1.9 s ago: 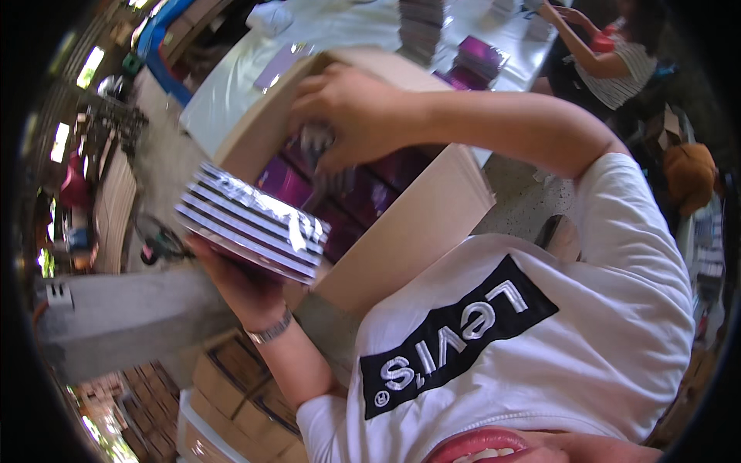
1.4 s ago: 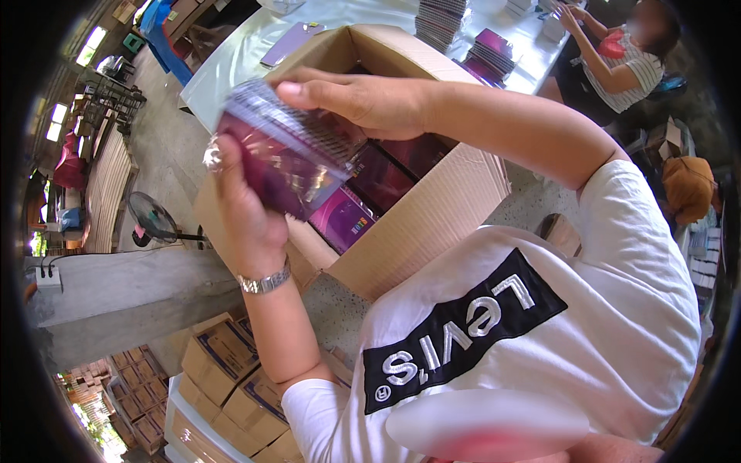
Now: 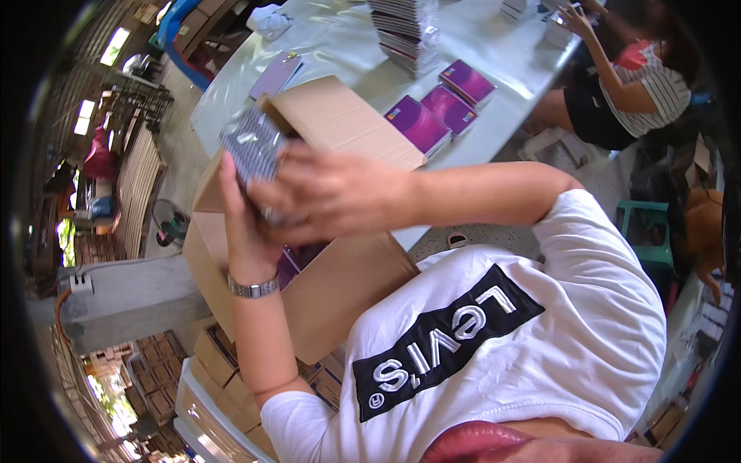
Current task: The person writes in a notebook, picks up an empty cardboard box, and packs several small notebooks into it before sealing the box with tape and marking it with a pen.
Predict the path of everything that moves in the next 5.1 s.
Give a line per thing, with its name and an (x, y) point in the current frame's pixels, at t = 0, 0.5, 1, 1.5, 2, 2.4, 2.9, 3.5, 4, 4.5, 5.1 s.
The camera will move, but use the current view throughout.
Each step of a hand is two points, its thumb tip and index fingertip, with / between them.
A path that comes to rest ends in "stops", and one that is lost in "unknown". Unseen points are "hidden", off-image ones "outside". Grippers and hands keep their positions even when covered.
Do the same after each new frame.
pack of purple notebooks: (415, 124) (402, 122) (259, 146) (239, 213) (239, 216) (230, 225) stops
pack of purple notebooks: hidden hidden hidden hidden (248, 125) (287, 170) (256, 192) stops
pack of purple notebooks: (448, 110) (448, 110) (448, 110) (448, 110) (448, 110) (446, 113) (401, 75) (281, 154) (285, 158) stops
pack of purple notebooks: (467, 83) (467, 83) (467, 83) (467, 83) (467, 83) (467, 83) (467, 83) (467, 83) (435, 65) (260, 264) hidden
left hand: (228, 159)/(275, 135) (313, 209)/(303, 214) (235, 148)/(188, 127) (268, 236)/(239, 199) (268, 231)/(228, 202) (323, 208)/(289, 157) (269, 225)/(268, 195) (311, 203)/(280, 159) (290, 187)/(286, 155) (291, 258)/(288, 236) outside
right hand: (318, 221)/(277, 222) (409, 142)/(415, 107) (376, 77)/(384, 38) (410, 163)/(414, 132) (262, 162)/(253, 103) (430, 76)/(448, 62) (402, 92)/(422, 66) (357, 68)/(367, 39) (449, 68)/(451, 60) (292, 293)/(291, 266) (380, 4)/outside

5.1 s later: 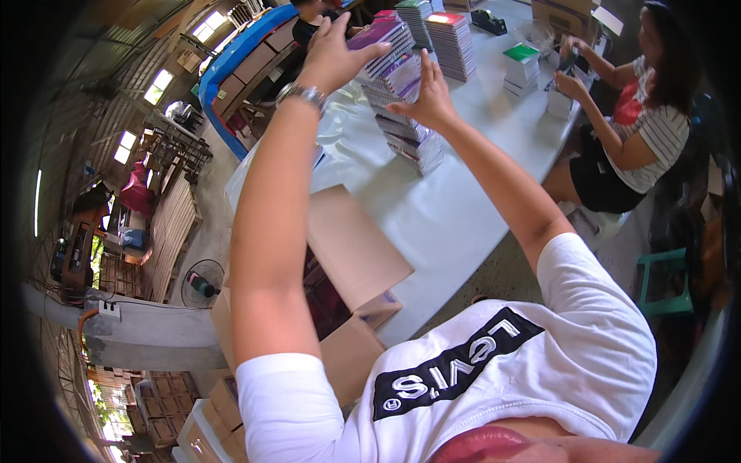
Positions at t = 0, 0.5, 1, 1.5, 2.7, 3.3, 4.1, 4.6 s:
pack of purple notebooks: (380, 41) (352, 76) (302, 320) (305, 307) (299, 316) hidden hidden hidden
pack of purple notebooks: (394, 79) (393, 75) (382, 80) (292, 180) (246, 282) (243, 288) stops
pack of purple notebooks: hidden hidden hidden hidden (402, 100) (281, 212) (261, 259) (262, 263)
pack of purple notebooks: hidden hidden hidden hidden (408, 124) (303, 171) (289, 236) (289, 236)
pack of purple notebooks: hidden hidden hidden hidden (413, 137) (413, 137) (413, 137) (383, 128)
left hand: (385, 49)/(343, 12) (363, 66)/(320, 53) (287, 300)/(269, 297) (315, 308)/(293, 303) (260, 291)/(244, 279) (261, 211)/(281, 194) (298, 270)/(266, 250) (294, 252)/(273, 236)
right hand: (390, 106)/(427, 49) (390, 103)/(398, 60) (382, 91)/(397, 50) (306, 180)/(323, 90) (410, 129)/(420, 82) (342, 199)/(297, 217) (423, 159)/(427, 115) (392, 150)/(420, 112)

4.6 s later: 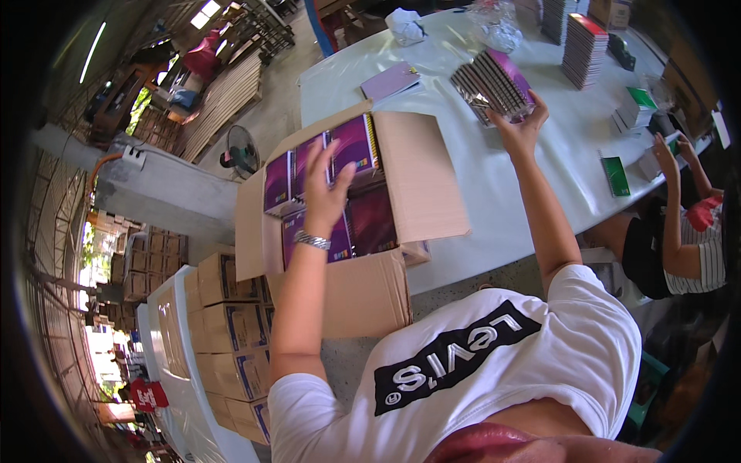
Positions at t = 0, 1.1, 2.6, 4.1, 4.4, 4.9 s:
cardboard box: (347, 220) (347, 220) (330, 234) (339, 187) (336, 189) (336, 195)
blue tape dispenser: hidden hidden hidden (330, 136) (334, 141) (298, 124)
pack of purple notebooks: (492, 87) (301, 233) (314, 217) hidden hidden hidden
left hand: (354, 165)/(336, 141) (263, 224)/(275, 224) (294, 270)/(269, 245) (330, 223)/(312, 206) (335, 226)/(316, 208) (327, 208)/(316, 189)
right hand: (489, 111)/(530, 91) (341, 258)/(346, 247) (442, 243)/(447, 215) (302, 126)/(303, 128) (304, 142)/(309, 142) (300, 101)/(299, 88)

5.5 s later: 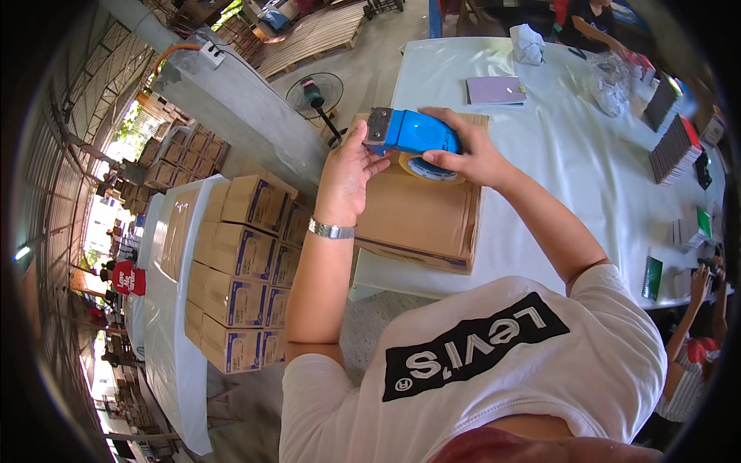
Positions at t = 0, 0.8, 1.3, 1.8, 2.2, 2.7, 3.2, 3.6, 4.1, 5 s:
cardboard box: (419, 203) (410, 201) (407, 188) (398, 186) (400, 202) (406, 191) (405, 191) (405, 197) (417, 203) (435, 186)
blue tape dispenser: (419, 141) (352, 150) (329, 144) (325, 155) (333, 158) (331, 140) (357, 127) (377, 153) (377, 151) (482, 184)
left hand: (356, 119)/(379, 132) (342, 184)/(347, 188) (437, 210)/(426, 176) (439, 211)/(425, 177) (442, 198)/(433, 171) (444, 189)/(440, 169) (442, 188)/(439, 168) (431, 202)/(433, 184) (356, 182)/(321, 167) (471, 220)/(458, 165)
right hand: (427, 155)/(423, 117) (318, 158)/(330, 142) (389, 112)/(399, 107) (281, 141)/(277, 127) (294, 149)/(297, 140) (301, 151)/(310, 142) (328, 141)/(339, 135) (354, 167)/(361, 148) (358, 159)/(364, 149) (524, 209)/(499, 174)

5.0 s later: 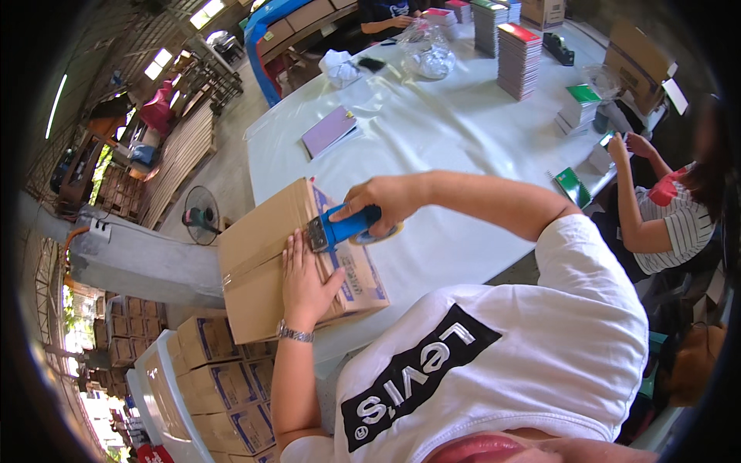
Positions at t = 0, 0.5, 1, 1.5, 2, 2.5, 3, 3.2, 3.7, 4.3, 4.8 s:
cardboard box: (295, 264) (294, 259) (298, 260) (298, 253) (304, 293) (300, 271) stops
blue tape dispenser: (351, 226) (370, 233) (397, 184) (406, 173) (393, 176) stops
red and white pen: hidden (308, 179) (308, 179) (308, 179) (302, 196) (224, 165) (216, 200) (211, 205) (203, 213) (209, 209) (201, 205)
left hand: (342, 271)/(304, 234) (354, 277)/(337, 243) (364, 288)/(346, 256) (309, 267)/(286, 245) (224, 274)/(230, 289) (227, 258)/(232, 276) (227, 260)/(243, 267) (229, 261)/(238, 270) (228, 260)/(237, 269) (226, 259)/(236, 276) (226, 260)/(239, 276)
right hand: (376, 234)/(334, 222) (387, 248)/(362, 236) (399, 205)/(397, 200) (395, 199)/(394, 196) (311, 191)/(304, 191) (229, 157)/(219, 160) (207, 219)/(210, 221) (211, 227)/(214, 227) (218, 234)/(224, 232) (211, 224)/(215, 224) (217, 230)/(222, 227)

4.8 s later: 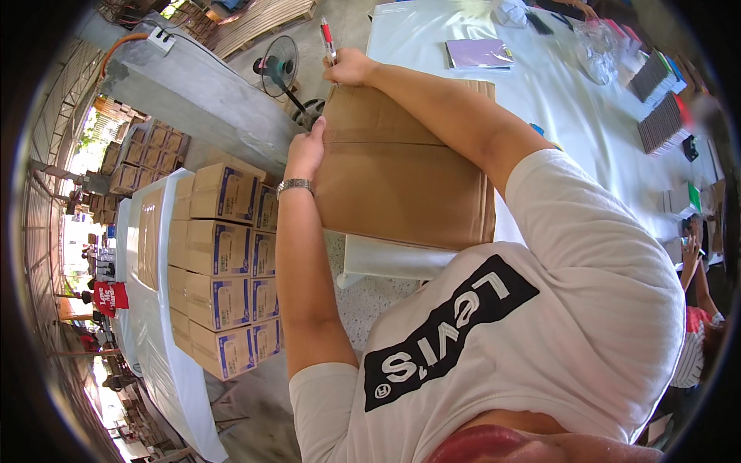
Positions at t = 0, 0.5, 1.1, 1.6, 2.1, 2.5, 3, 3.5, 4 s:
cardboard box: (405, 166) (405, 164) (405, 163) (404, 163) (388, 178) (382, 205) (401, 201) (404, 170) (422, 162)
red and white pen: (329, 42) (331, 41) (333, 42) (333, 37) (369, 8) hidden hidden hidden hidden
small blue stamp: (376, 110) (376, 110) (376, 110) (376, 110) (376, 110) (376, 110) (369, 98) (343, 92) hidden
left hand: (322, 117)/(321, 142) (321, 116)/(320, 139) (321, 116)/(319, 138) (321, 118)/(318, 140) (305, 132)/(300, 158) (293, 139)/(291, 161) (302, 139)/(301, 170) (319, 120)/(315, 140) (320, 115)/(348, 119)
right hand: (326, 79)/(332, 79) (327, 75)/(336, 75) (330, 79)/(336, 77) (330, 74)/(337, 76) (358, 57)/(358, 57) (473, 126)/(469, 116) (368, 105)/(363, 97) (327, 79)/(329, 70) (501, 163)/(505, 157)

